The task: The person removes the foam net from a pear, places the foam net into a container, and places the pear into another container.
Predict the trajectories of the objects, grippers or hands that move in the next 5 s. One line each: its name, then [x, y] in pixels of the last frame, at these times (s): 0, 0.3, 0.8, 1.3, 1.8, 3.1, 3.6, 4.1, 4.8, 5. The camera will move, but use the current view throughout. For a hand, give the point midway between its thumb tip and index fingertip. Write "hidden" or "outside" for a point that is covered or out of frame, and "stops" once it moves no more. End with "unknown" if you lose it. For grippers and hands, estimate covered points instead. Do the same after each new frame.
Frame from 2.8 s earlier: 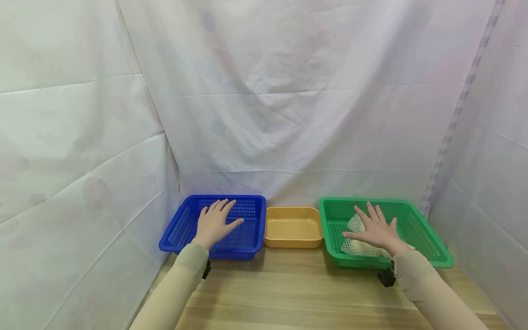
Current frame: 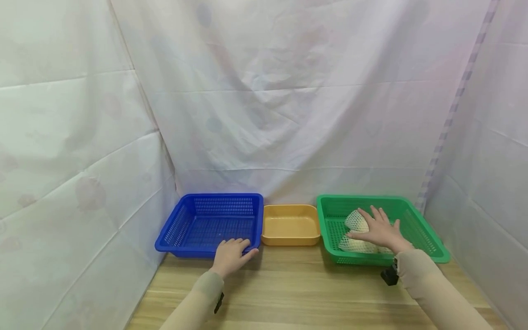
right hand: [356, 223] [358, 225] [354, 234] [354, 239] [357, 246] [356, 244] stops

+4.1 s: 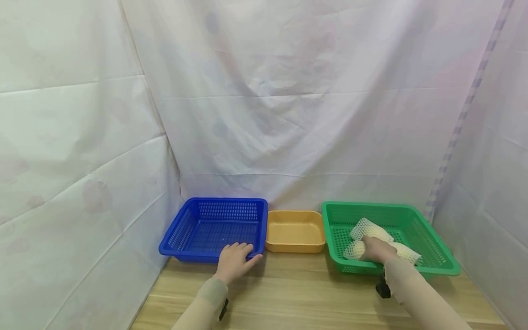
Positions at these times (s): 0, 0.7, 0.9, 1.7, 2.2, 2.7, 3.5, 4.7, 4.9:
pale yellow pear: [363, 249] [363, 247] [364, 247] [365, 244] [365, 243] [364, 241] [359, 237] [350, 236] [349, 236]
white foam net sleeve: [361, 250] [362, 248] [362, 247] [363, 246] [363, 244] [363, 242] [357, 239] [349, 237] [347, 237]
right hand: [361, 250] [363, 249] [363, 249] [364, 248] [364, 245] [363, 242] [357, 238] [347, 236] [345, 236]

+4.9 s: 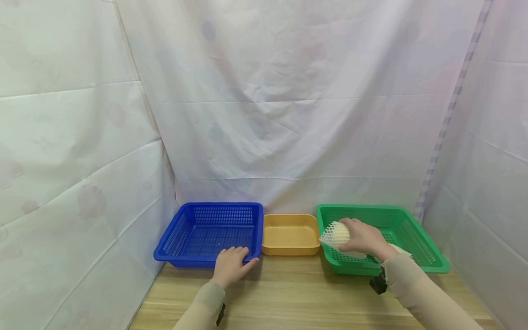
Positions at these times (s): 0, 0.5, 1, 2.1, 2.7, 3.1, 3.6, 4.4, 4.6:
pale yellow pear: [343, 236] [340, 236] [336, 237] [318, 250] [306, 263] [301, 271] [297, 282] stops
white foam net sleeve: [342, 237] [338, 238] [334, 239] [316, 251] [305, 265] [299, 273] [295, 284] stops
right hand: [340, 237] [336, 237] [331, 238] [315, 249] [303, 263] [298, 271] [293, 284] stops

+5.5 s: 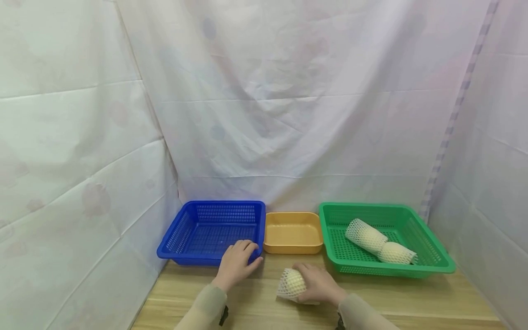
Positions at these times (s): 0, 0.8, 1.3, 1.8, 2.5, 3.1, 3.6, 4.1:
white foam net sleeve: [296, 286] [297, 285] [298, 285] [299, 286] [302, 287] [305, 286] stops
left hand: [260, 256] [278, 277] [280, 280] [286, 282] [294, 286] [300, 285] [304, 285] [302, 289]

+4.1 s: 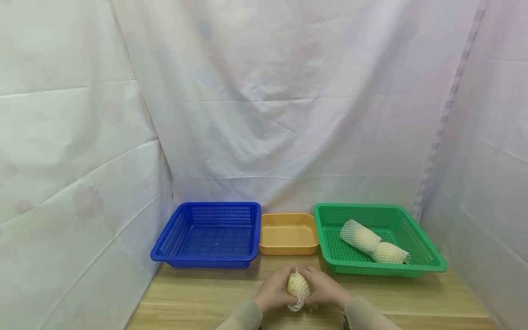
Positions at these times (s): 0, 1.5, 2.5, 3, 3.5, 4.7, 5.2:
pale yellow pear: [298, 285] [292, 284] [291, 284] [290, 284] stops
left hand: [299, 290] [292, 289] [293, 289] [293, 289] [291, 287] stops

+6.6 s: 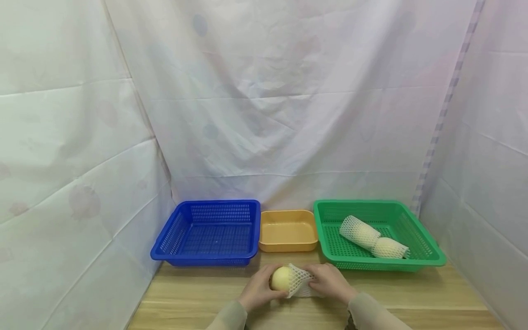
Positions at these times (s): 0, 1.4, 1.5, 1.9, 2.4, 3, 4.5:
pale yellow pear: [283, 280] [277, 280] [276, 280] [273, 280] [269, 280] stops
left hand: [285, 282] [278, 283] [278, 283] [273, 282] [268, 282] stops

